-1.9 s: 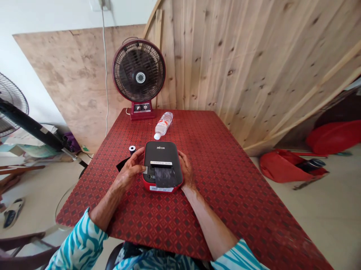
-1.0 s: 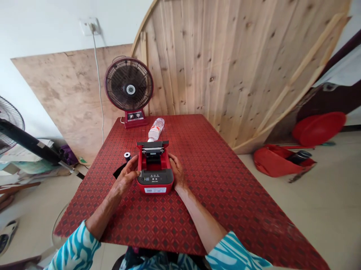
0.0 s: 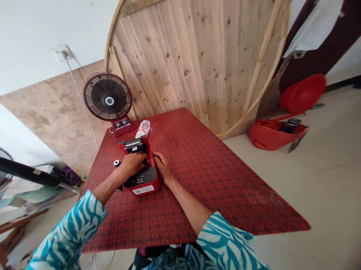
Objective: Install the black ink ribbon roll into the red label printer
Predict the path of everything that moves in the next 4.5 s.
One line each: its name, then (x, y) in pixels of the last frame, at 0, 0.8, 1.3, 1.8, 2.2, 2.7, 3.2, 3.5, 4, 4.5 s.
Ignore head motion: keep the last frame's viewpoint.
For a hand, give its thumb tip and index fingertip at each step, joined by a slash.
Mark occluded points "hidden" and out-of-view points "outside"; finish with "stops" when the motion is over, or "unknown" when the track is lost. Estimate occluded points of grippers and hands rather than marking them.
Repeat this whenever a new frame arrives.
black ink ribbon roll: (133, 160) (120, 160) (102, 148) (111, 151) (117, 153) stops
black ink ribbon roll: (117, 164) (117, 164) (117, 164) (117, 164) (117, 164) (117, 164) (117, 164) (117, 164) (119, 168) (112, 175)
left hand: (143, 165)/(149, 160) (119, 168)/(121, 155) (106, 149)/(101, 145) unknown

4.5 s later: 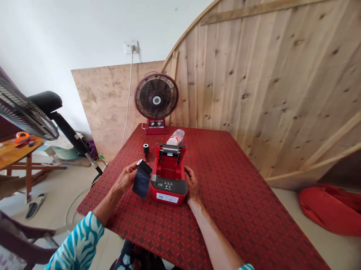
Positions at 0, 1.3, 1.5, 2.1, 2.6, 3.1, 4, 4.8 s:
red label printer with black lid: (169, 175) (166, 172) (166, 171) (163, 170) (164, 170) (164, 171) (167, 169) (167, 175)
black ink ribbon roll: (142, 167) (156, 190) (167, 172) (169, 168) (175, 170) (176, 172) (173, 165) (173, 165)
left hand: (143, 169)/(146, 163) (154, 192)/(157, 186) (164, 176)/(163, 166) (166, 170)/(168, 165) (167, 175)/(169, 168) (168, 177)/(170, 179) (165, 196)/(171, 194) (155, 162)/(153, 154)
right hand: (184, 172)/(181, 166) (183, 172)/(180, 165) (183, 171)/(179, 164) (182, 170)/(178, 163) (182, 170)/(179, 162) (183, 170)/(179, 163) (186, 153)/(181, 149) (183, 167)/(182, 160)

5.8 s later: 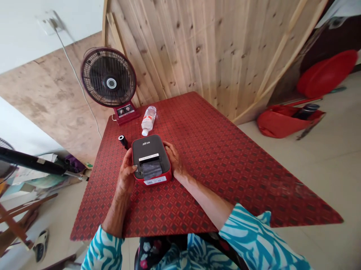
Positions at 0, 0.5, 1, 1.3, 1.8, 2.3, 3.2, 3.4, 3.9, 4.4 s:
black ink ribbon roll: (150, 150) (150, 150) (150, 150) (150, 150) (155, 149) (150, 148) (132, 149) (107, 154) (114, 154) (113, 154)
left hand: (136, 166)/(133, 150) (137, 167)/(134, 150) (136, 163)/(136, 153) (151, 165)/(153, 166) (147, 154)/(151, 153) (146, 153)/(149, 154) (131, 157)/(129, 147) (111, 157)/(104, 152) (117, 155)/(113, 149) (126, 143)/(124, 140)

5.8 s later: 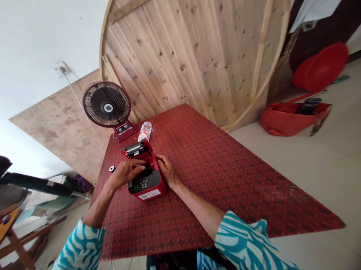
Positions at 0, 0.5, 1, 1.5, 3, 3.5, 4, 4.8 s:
left hand: (144, 169)/(148, 165) (145, 173)/(145, 174) (148, 187)/(149, 188) (147, 191)/(151, 190) (129, 178)/(132, 168) (132, 182)/(132, 169) (130, 179)/(129, 168) (147, 172)/(150, 169)
right hand: (159, 160)/(154, 156) (159, 160)/(154, 156) (159, 160)/(155, 156) (151, 141)/(147, 142) (160, 161)/(156, 156) stops

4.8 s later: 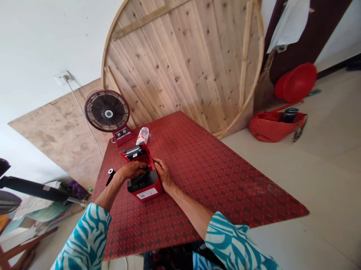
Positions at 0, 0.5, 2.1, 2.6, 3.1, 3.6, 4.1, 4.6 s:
black ink ribbon roll: (143, 170) (113, 159) (122, 164) stops
black ink ribbon roll: (112, 173) (112, 173) (123, 171) (143, 168) (144, 172) (144, 170) (142, 172) (141, 174)
left hand: (144, 173)/(148, 170) (116, 163)/(115, 153) (121, 175)/(125, 165) (143, 172)/(147, 167) (141, 173)/(144, 171) (142, 174)/(146, 175) (144, 184)/(147, 185) (145, 190)/(149, 188)
right hand: (156, 163)/(152, 159) (157, 163)/(153, 160) (156, 163)/(153, 160) (156, 163)/(152, 160) (156, 163)/(153, 159) (156, 163)/(153, 160) (156, 163)/(153, 160) (152, 149)/(149, 147)

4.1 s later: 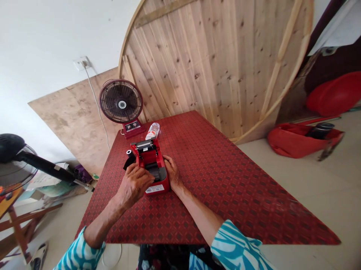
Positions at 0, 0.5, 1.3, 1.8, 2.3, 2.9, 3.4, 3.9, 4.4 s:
left hand: (152, 179)/(155, 180) (153, 185)/(157, 183) (133, 168)/(133, 161) (139, 167)/(138, 159) (139, 175)/(139, 162) (140, 175)/(138, 162) (140, 177)/(140, 162) (155, 165)/(157, 164) (153, 169)/(156, 164)
right hand: (166, 160)/(162, 156) (163, 145)/(159, 143) (161, 158)/(161, 155) (161, 159)/(161, 153) (166, 160)/(164, 156) stops

